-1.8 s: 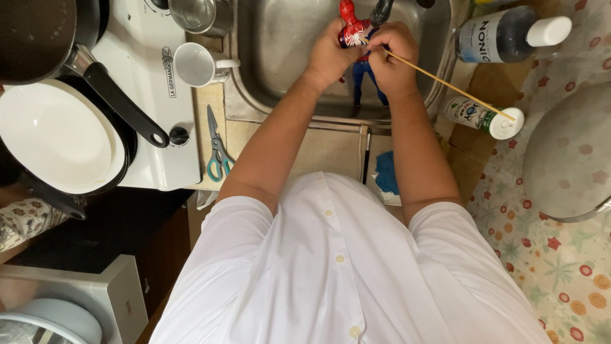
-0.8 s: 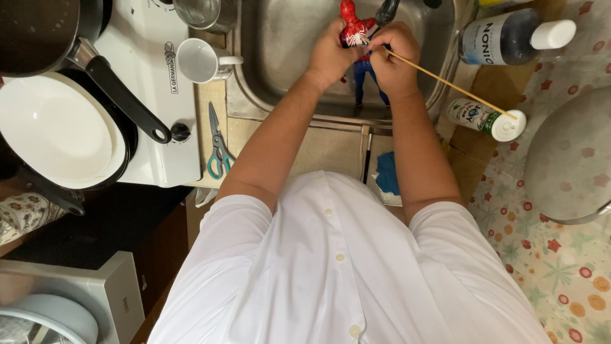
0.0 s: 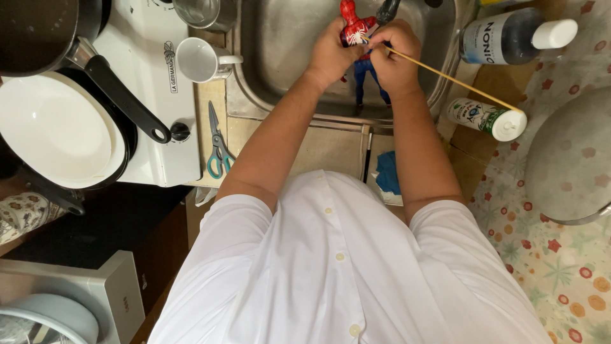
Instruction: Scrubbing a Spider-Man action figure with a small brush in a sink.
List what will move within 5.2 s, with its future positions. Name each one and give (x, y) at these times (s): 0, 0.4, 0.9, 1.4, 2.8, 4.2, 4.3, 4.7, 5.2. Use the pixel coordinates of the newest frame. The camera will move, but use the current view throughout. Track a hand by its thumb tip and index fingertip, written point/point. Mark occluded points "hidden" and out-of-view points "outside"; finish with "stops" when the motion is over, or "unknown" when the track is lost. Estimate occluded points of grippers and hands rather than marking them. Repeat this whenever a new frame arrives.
thin long-handled wooden brush: (443, 75) (443, 76) (444, 75) (437, 83) (424, 93) (433, 84) stops

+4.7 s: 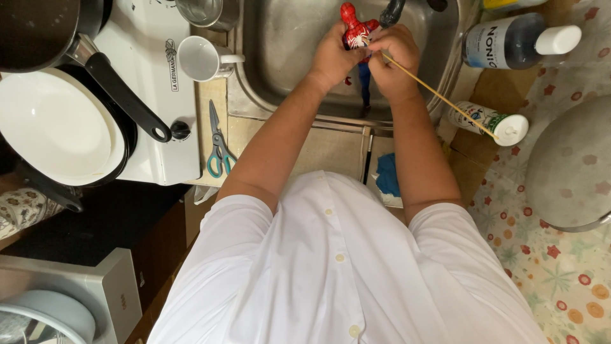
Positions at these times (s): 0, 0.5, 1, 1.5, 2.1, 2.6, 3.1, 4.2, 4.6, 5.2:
thin long-handled wooden brush: (432, 90) (433, 87) (434, 87) (432, 89) (433, 89) (433, 88) (432, 89) (445, 85) (446, 86) (434, 86)
left hand: (367, 50)/(357, 40) (368, 50)/(358, 38) (369, 49)/(359, 37) (367, 50)/(358, 38) (366, 50)/(359, 35) (367, 49)/(358, 38) (365, 50)/(358, 37) (361, 32)/(362, 34) (356, 32)/(354, 44) (364, 46)/(359, 41)

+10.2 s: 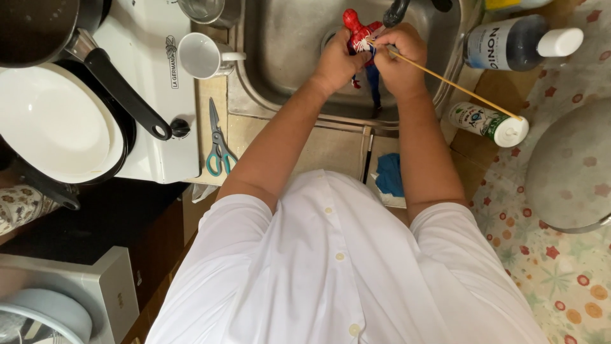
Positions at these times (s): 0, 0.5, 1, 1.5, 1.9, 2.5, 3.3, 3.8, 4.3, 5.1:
Spider-Man action figure: (368, 58) (367, 57) (370, 58) (372, 58) (368, 57) (366, 59) (346, 59) (353, 59) (363, 41) (368, 41)
thin long-handled wooden brush: (446, 82) (442, 84) (446, 85) (456, 75) (450, 77) (443, 88) (399, 83) (392, 68) (430, 101) (437, 60)
left hand: (368, 55)/(363, 43) (368, 54)/(362, 43) (372, 54)/(364, 43) (357, 25)/(361, 43) (362, 29)/(358, 30) (355, 40)/(341, 35) (315, 69)/(313, 69) (337, 67)/(338, 67) (351, 41)/(345, 42) (353, 24)/(356, 23)
right hand: (382, 41)/(377, 44) (381, 45)/(376, 45) (385, 43)/(380, 45) (399, 36)/(393, 35) (390, 33)/(390, 30) (386, 45)/(384, 43) (376, 62)/(366, 66) (368, 57)/(374, 49) (396, 48)/(400, 45) (377, 45)/(371, 44)

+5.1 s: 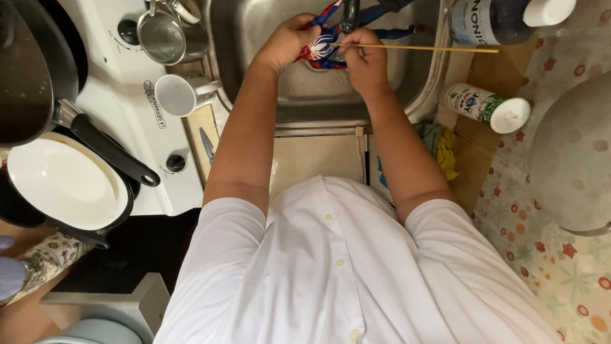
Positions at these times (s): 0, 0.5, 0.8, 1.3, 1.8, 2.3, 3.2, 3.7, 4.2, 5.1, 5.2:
thin long-handled wooden brush: (416, 48) (413, 48) (413, 49) (416, 48) (418, 48) (419, 50) (414, 63) (415, 61) stops

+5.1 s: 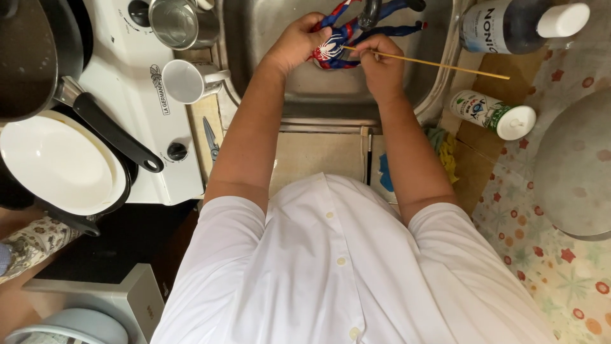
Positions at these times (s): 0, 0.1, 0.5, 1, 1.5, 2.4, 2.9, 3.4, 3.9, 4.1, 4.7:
Spider-Man action figure: (347, 37) (347, 36) (348, 36) (347, 37) (347, 37) (347, 38) (345, 41) (321, 64) (325, 53) (337, 53) (334, 62)
thin long-handled wooden brush: (426, 63) (427, 61) (426, 63) (427, 62) (427, 62) (432, 68) (436, 82) (416, 112) (401, 101) (433, 83) (434, 75)
left hand: (331, 29)/(332, 28) (331, 30)/(332, 29) (331, 30)/(332, 29) (332, 30)/(331, 30) (332, 30)/(332, 29) (332, 32)/(330, 29) (331, 33)/(316, 41) (332, 83)/(337, 76) (344, 71)/(342, 65) (336, 83)/(341, 66) (320, 74)/(308, 58)
right hand: (364, 50)/(357, 50) (363, 51)/(356, 51) (362, 50)/(355, 50) (364, 48)/(358, 50) (364, 49)/(358, 49) (372, 45)/(366, 44) (367, 49)/(364, 44) (387, 60)/(380, 46) (360, 57)/(365, 49) (378, 48)/(381, 39) (404, 11)/(386, 12)

